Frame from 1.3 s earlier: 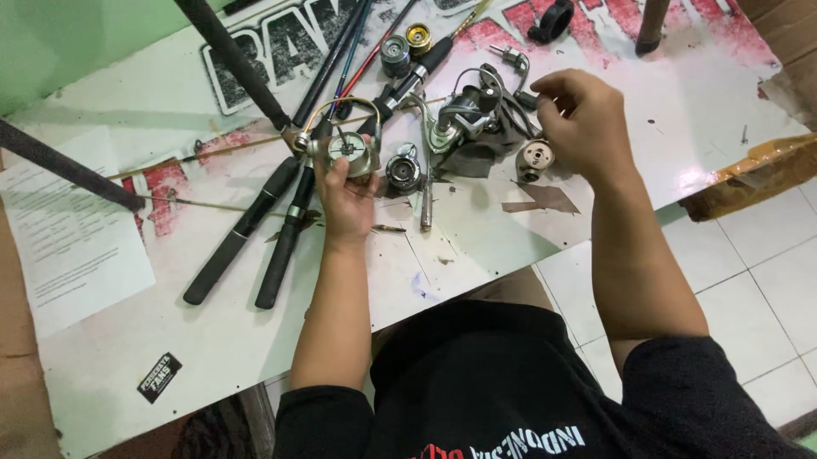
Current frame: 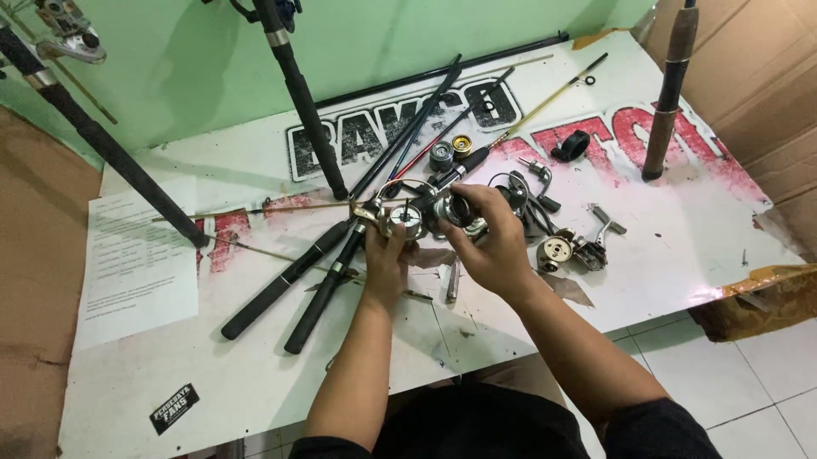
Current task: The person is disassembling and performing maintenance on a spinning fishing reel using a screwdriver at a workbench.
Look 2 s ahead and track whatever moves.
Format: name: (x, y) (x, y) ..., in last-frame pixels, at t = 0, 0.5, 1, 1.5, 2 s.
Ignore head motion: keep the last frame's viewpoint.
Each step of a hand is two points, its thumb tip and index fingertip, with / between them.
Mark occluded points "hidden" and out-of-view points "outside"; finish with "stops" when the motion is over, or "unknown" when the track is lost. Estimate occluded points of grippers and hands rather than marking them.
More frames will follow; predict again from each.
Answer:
chrome and black reel spool: (451, 208) (426, 215) stops
right hand: (438, 221)/(450, 186) (423, 230)/(420, 192) stops

